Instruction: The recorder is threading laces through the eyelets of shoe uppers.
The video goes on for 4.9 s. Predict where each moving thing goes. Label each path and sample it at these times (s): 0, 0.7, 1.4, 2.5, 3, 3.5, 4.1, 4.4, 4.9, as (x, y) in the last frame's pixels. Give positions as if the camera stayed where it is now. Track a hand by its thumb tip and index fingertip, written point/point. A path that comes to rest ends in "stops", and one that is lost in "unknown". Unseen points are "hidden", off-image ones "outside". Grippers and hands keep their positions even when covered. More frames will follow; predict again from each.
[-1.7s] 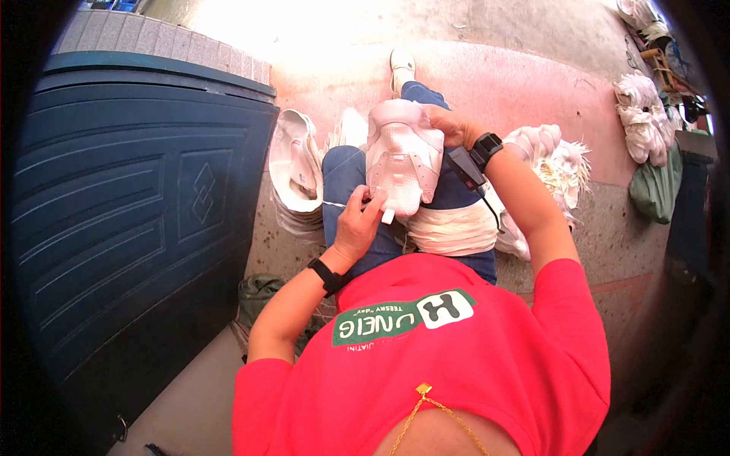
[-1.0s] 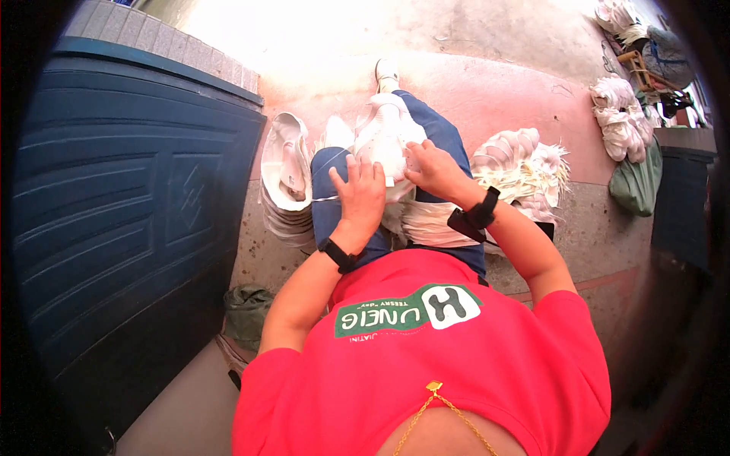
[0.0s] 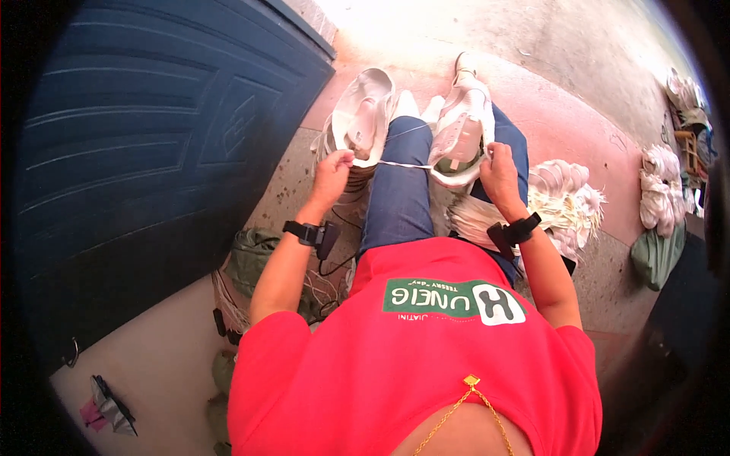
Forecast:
bundle of cream laces: (479, 219) (479, 219) (479, 219) (479, 219) (479, 219) (479, 219) (498, 224) (488, 227) (509, 228)
white tie string: (394, 164) (395, 171) (379, 175) stops
left hand: (346, 163)/(352, 155) (366, 182)/(348, 181) (442, 178)/(435, 171) (445, 154)/(433, 149) (436, 145)/(428, 144) (477, 219)/(496, 210) (464, 234)/(461, 226) (468, 238)/(470, 213) (432, 186)/(431, 179)
right hand: (489, 160)/(491, 147) (483, 163)/(485, 149) (485, 162)/(486, 149) (478, 159)/(480, 147) (470, 161)/(473, 155) (513, 216)/(511, 212) (496, 259)/(502, 235) (496, 250)/(505, 212) (466, 236)/(464, 224)

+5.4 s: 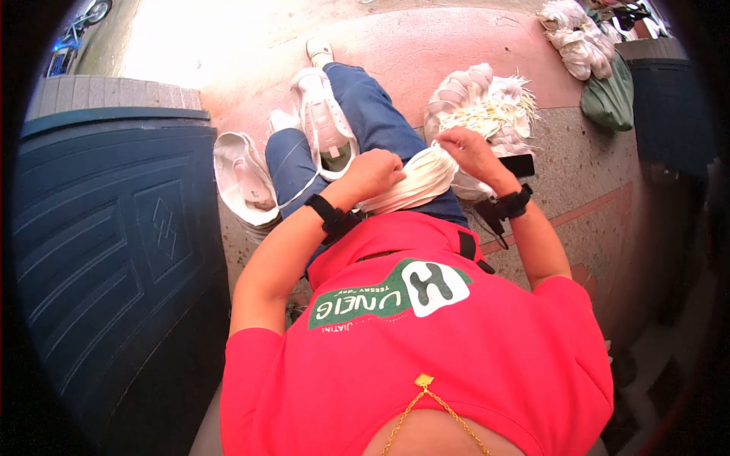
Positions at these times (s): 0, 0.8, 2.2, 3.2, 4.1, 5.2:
bundle of cream laces: (420, 179) (402, 183) stops
white shoelace: (431, 146) (343, 155) (331, 97) (324, 97) (313, 96) (263, 116)
left hand: (400, 175)/(394, 172) (316, 167)/(323, 172) (326, 107)/(315, 106) (325, 104)/(319, 106) (315, 108)/(309, 103) (112, 249)/(117, 238)
right hand: (443, 144)/(439, 140) (346, 149)/(356, 146) (340, 98)/(345, 105) (334, 96)/(338, 99) (326, 100)/(319, 89) (593, 88)/(588, 80)

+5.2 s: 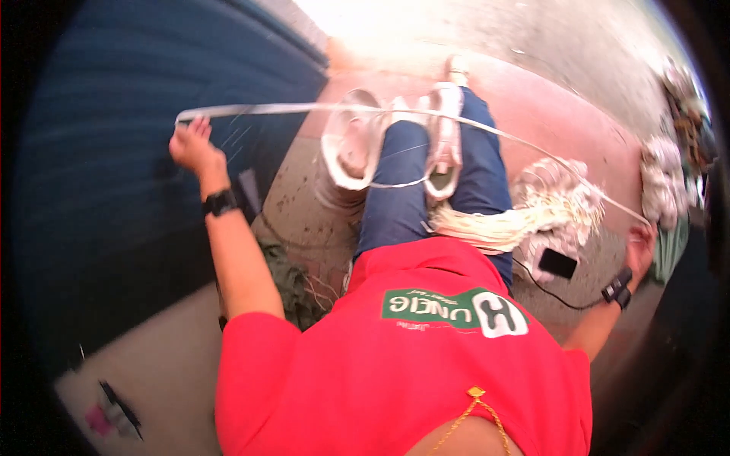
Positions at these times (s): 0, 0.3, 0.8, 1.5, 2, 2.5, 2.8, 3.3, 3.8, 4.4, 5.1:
stack of shoe uppers: (351, 146) (351, 146) (351, 146) (351, 146) (354, 151) (338, 158) (339, 157) (341, 160) (341, 153) (337, 170) (361, 141)
white shoelace: (439, 114) (378, 112) (310, 165) (487, 146) (422, 138) (386, 139) (386, 139) (386, 139) (386, 139) hidden hidden
left hand: (179, 127)/(189, 121) (180, 146)/(189, 136) (304, 142)/(307, 136) (324, 215)/(325, 223) (313, 156)/(321, 158) (310, 164)/(315, 160) (160, 244)/(158, 237) (344, 230)/(346, 234) (348, 267)/(343, 267) (233, 389)/(237, 392) (324, 455)/(328, 451)
right hand: (654, 232)/(654, 224) (597, 172)/(592, 159) (348, 165)/(346, 148) (546, 177)/(542, 182) (442, 138)/(440, 136) (358, 175)/(370, 168) (357, 160)/(374, 159) (358, 159)/(376, 155) (360, 164)/(374, 161) (354, 169)/(370, 162) (359, 170)/(362, 154)

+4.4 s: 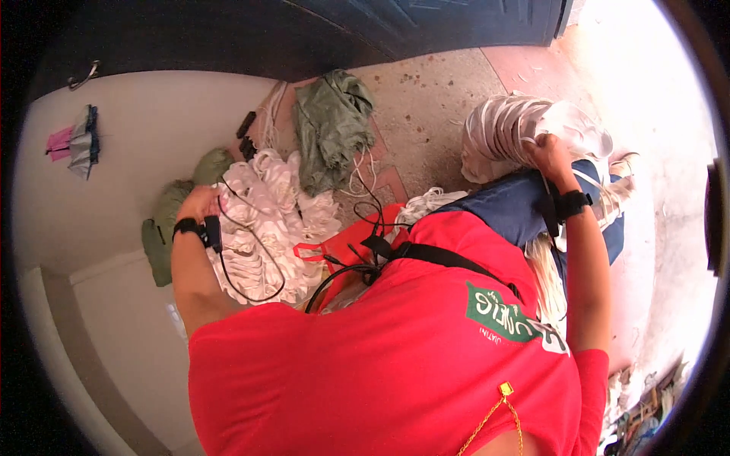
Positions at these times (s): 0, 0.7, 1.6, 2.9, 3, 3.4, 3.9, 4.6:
white and pink shoe upper: (614, 196) (614, 196) (614, 196) (614, 196) (614, 196) (592, 208) (592, 213) (592, 214)
stack of shoe uppers: (527, 131) (549, 130) (574, 136) stops
white shoelace: hidden hidden (634, 284) (623, 252) (617, 260) (623, 239) (611, 214) (609, 209)
left hand: (217, 190)/(218, 195) (248, 325)/(253, 323) (627, 254)/(625, 252) (613, 159)/(604, 158) (605, 199)/(596, 198) (597, 208)/(592, 201) (599, 217)/(602, 212) (600, 209)/(598, 204)
right hand: (527, 142)/(539, 151) (521, 141)/(532, 134) (655, 333)/(647, 324) outside (596, 428)/(605, 423) (612, 276)/(610, 273) (612, 225)/(608, 224) (614, 219)/(612, 219)

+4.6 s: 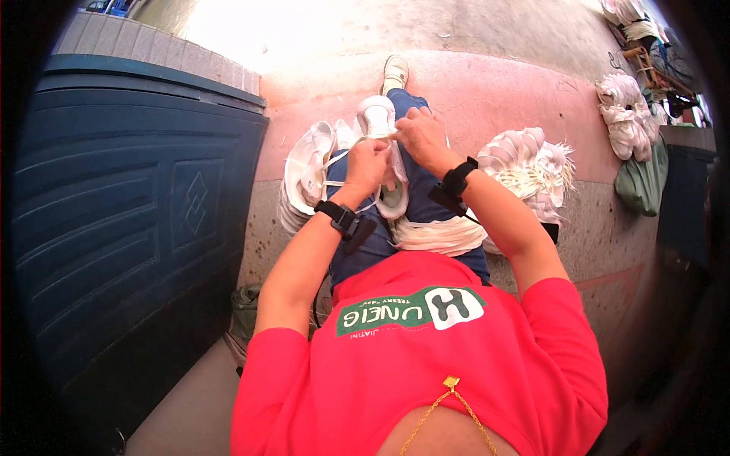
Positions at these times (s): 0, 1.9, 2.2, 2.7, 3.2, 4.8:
white shoelace: (389, 137) (474, 162) (481, 164) (387, 143) (370, 131) (397, 143)
left hand: (386, 149)/(383, 147) (369, 128)/(368, 125) (382, 127)/(374, 124) (362, 152)/(364, 158) (363, 139)/(363, 140) (375, 145)/(368, 145)

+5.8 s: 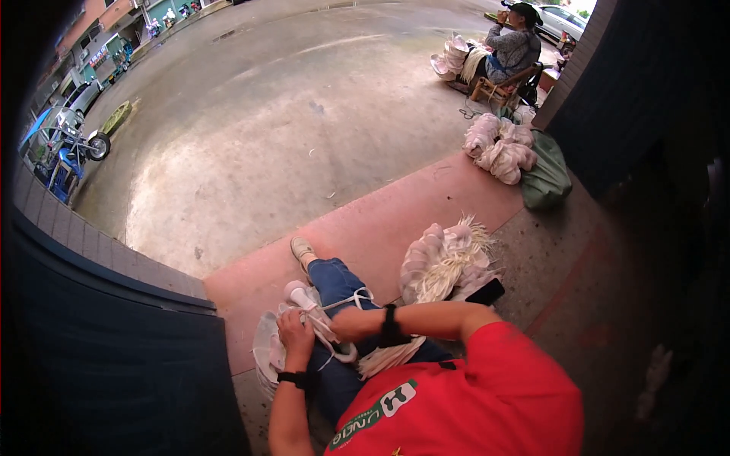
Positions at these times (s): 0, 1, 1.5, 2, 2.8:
white and pink shoe upper: (317, 317) (318, 329) stops
white shoelace: (344, 301) (335, 304) (327, 307) (319, 296) (348, 283)
left hand: (309, 322)/(306, 314) (309, 322)/(319, 315) (315, 298)/(315, 299) (318, 298)/(316, 295) (300, 297)/(285, 298)
right hand: (339, 337)/(343, 334) (358, 298)/(360, 306) (334, 301)/(333, 305) (319, 290)/(314, 292) (447, 194)/(443, 197)

